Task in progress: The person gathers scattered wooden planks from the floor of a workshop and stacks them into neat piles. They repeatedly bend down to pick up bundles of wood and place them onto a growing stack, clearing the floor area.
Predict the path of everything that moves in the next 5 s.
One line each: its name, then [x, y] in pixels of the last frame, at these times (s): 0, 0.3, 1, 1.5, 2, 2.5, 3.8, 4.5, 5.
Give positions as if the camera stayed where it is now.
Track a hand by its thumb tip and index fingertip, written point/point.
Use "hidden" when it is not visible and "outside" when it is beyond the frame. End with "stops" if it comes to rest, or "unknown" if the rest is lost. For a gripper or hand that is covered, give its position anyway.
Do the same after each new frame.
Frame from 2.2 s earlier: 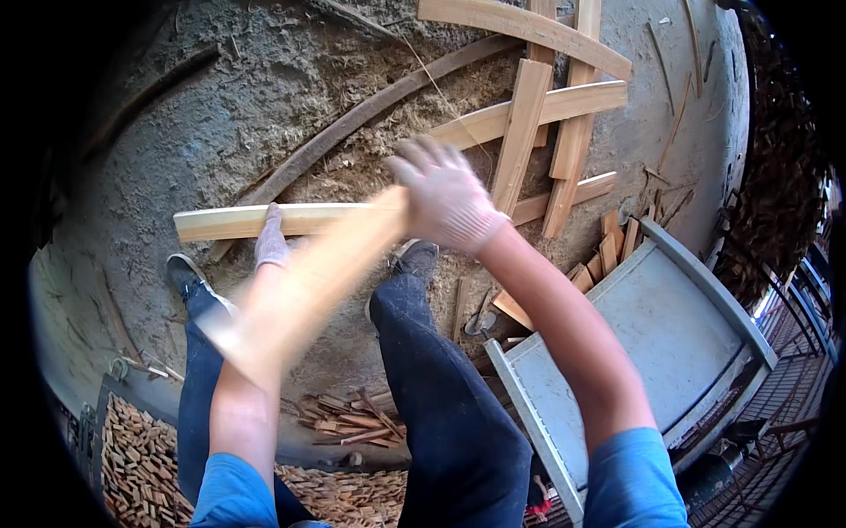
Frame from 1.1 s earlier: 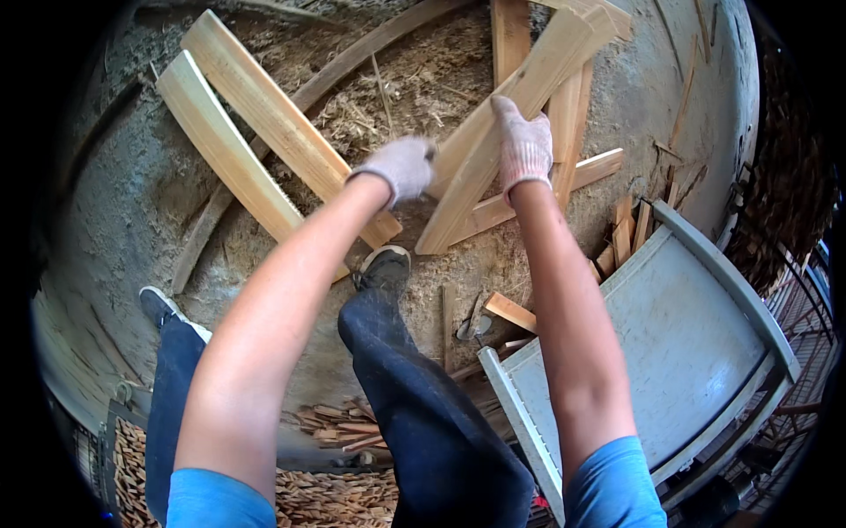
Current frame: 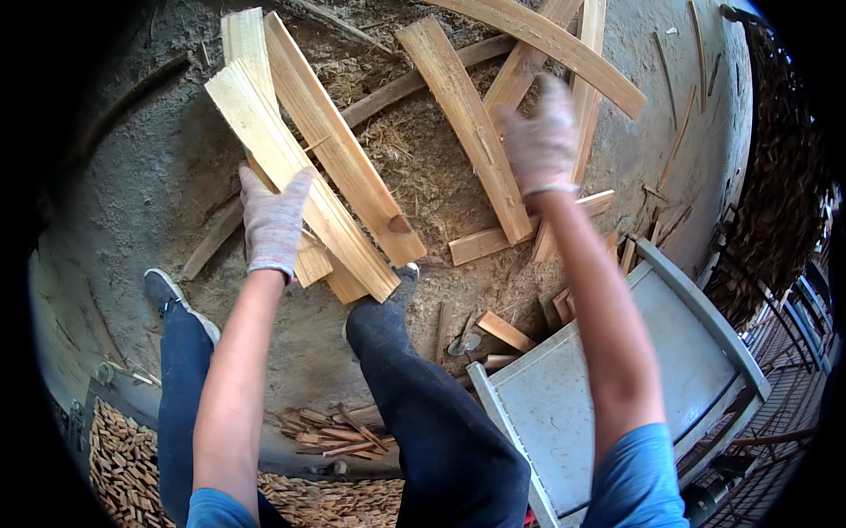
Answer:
light straight wooden plank: [301, 182] [311, 167] [284, 230] [284, 230] [284, 230] hidden hidden hidden hidden
yellowish wooden plank: [280, 211] [275, 153] hidden hidden hidden hidden hidden hidden hidden
wide wooden plank: [545, 36] [529, 18] [342, 75] [336, 132] [336, 132] [336, 132] hidden hidden hidden
rough-grained wooden plank: [469, 125] [469, 125] [350, 215] [350, 216] [355, 222] [367, 236] hidden hidden hidden
pair of narrow wooden planks: [583, 112] [583, 112] [583, 112] [581, 137] [550, 190] [296, 191] hidden hidden hidden
thick bundle of wooden planks: hidden hidden hidden hidden hidden [258, 183] [320, 182] [294, 243] [260, 506]
left hand: [306, 170]/[252, 167] [323, 174]/[249, 160] [269, 168]/[223, 172] [287, 169]/[228, 158] [279, 170]/[228, 159] [258, 166]/[237, 158] [273, 220]/[292, 209] [257, 242]/[287, 212] [329, 500]/[306, 450]
right hand: [498, 107]/[546, 74] [548, 71]/[582, 54] [356, 169]/[397, 145] [544, 155]/[601, 157] [522, 199]/[540, 203] [502, 216]/[526, 240] [381, 147]/[394, 160] [310, 213]/[335, 188] [350, 514]/[367, 449]

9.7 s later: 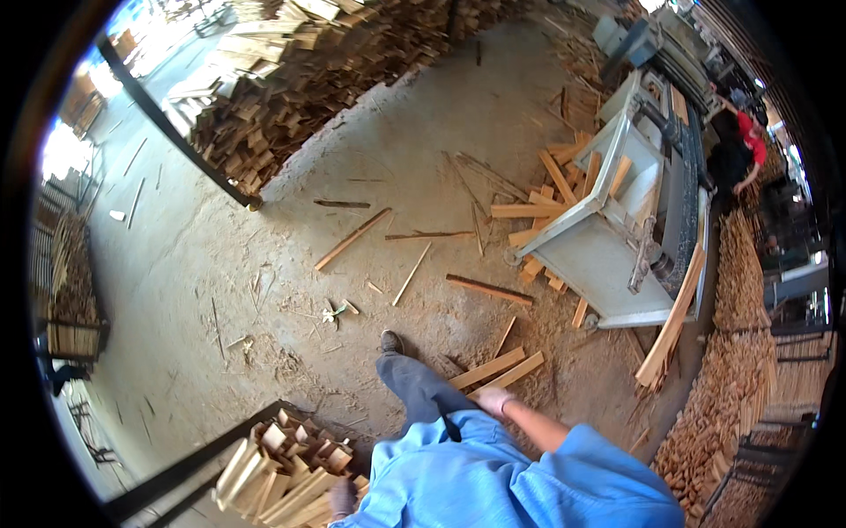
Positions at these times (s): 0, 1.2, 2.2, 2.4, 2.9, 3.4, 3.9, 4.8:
bundle of long wooden planks: hidden [555, 223] [555, 223] [555, 223] [555, 223] [555, 237] [547, 241] [527, 215]
left hand: [347, 477]/[340, 478] [312, 197]/[313, 204] [408, 153]/[401, 162] [417, 145]/[409, 154] [436, 136]/[429, 143] [521, 199]/[520, 191] [542, 220]/[531, 214] [530, 203]/[521, 207]
right hand: [469, 401]/[475, 402] [436, 326]/[431, 335] [489, 271]/[487, 287] [485, 270]/[482, 289] [524, 212]/[522, 216] [579, 253]/[579, 271] [580, 261]/[574, 276] [532, 221]/[532, 224]

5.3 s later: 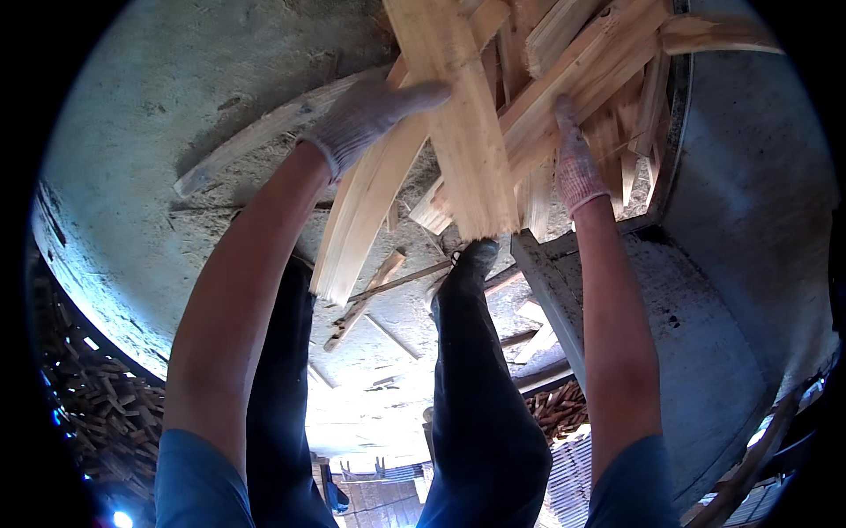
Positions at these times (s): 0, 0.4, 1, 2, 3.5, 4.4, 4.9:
bundle of long wooden planks: [456, 125] [356, 125] [318, 271] [181, 304] [164, 223] hidden hidden
left hand: [445, 103]/[419, 93] [276, 138]/[298, 130] [241, 348]/[271, 286] [240, 385]/[274, 343] [176, 264]/[228, 229] unknown
right hand: [563, 99]/[546, 112] [374, 93]/[384, 95] [398, 212]/[429, 202] [164, 135]/[271, 111] [269, 221]/[239, 246] unknown

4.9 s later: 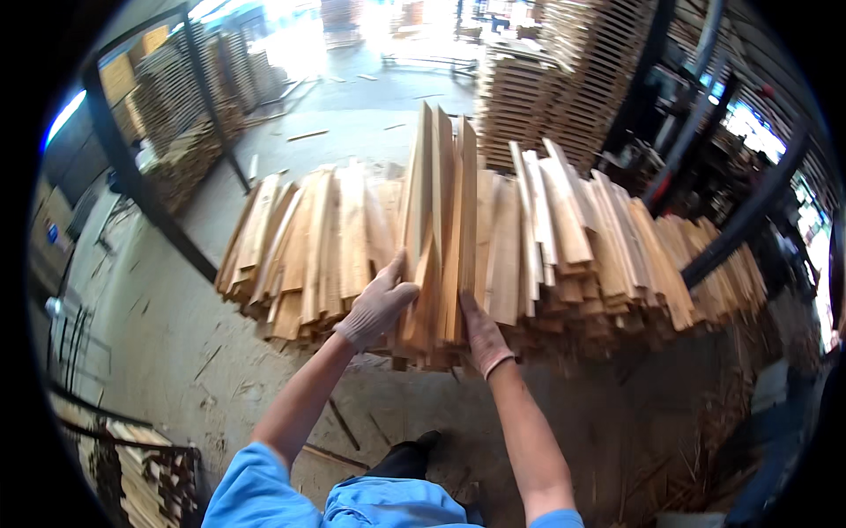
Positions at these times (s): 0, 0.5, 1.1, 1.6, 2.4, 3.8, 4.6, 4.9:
bundle of long wooden planks: [438, 231] [472, 245] hidden hidden hidden hidden hidden hidden
left hand: [410, 293]/[394, 255] [397, 334]/[397, 310] [422, 511]/[434, 492] outside outside outside outside outside
right hand: [449, 312]/[451, 311] outside outside outside outside outside outside outside

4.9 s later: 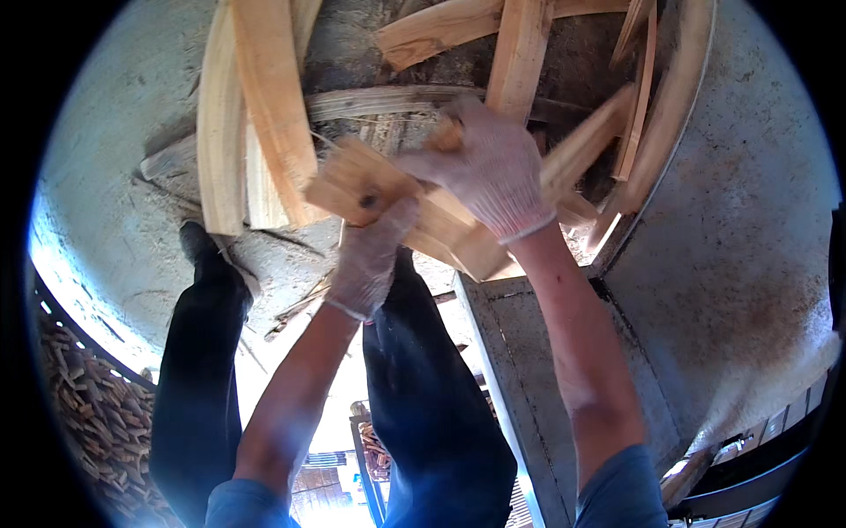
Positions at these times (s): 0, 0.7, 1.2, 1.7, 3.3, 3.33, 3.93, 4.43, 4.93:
bunch of knotty wooden planks: [403, 205] [234, 130] [233, 135] [217, 152] [188, 132] stops
tan wooden plank: [520, 59] [418, 37] [390, 20] [265, 106] hidden hidden hidden hidden hidden
reddish wooden plank: [476, 18] [476, 18] [476, 18] [476, 18] [476, 18] [476, 18] [467, 34] [271, 99] [271, 99]
narrow brown wooden plank: hidden hidden hidden hidden [592, 165] [592, 165] [592, 165] [621, 178] [596, 117]
left hand: [411, 205]/[409, 185] [218, 66]/[179, 63] [226, 145]/[185, 134] [185, 139]/[188, 138] [202, 206]/[182, 179] [205, 196]/[183, 172] [204, 189]/[178, 169] [254, 197]/[192, 158] [456, 223]/[416, 157]
right hand: [399, 164]/[441, 125] [325, 4]/outside [446, 93]/[495, 63] [306, 104]/[372, 69] [320, 78]/[385, 77] [333, 69]/[395, 72] [390, 63]/[420, 68] [576, 127]/[616, 133] [529, 164]/[541, 167]

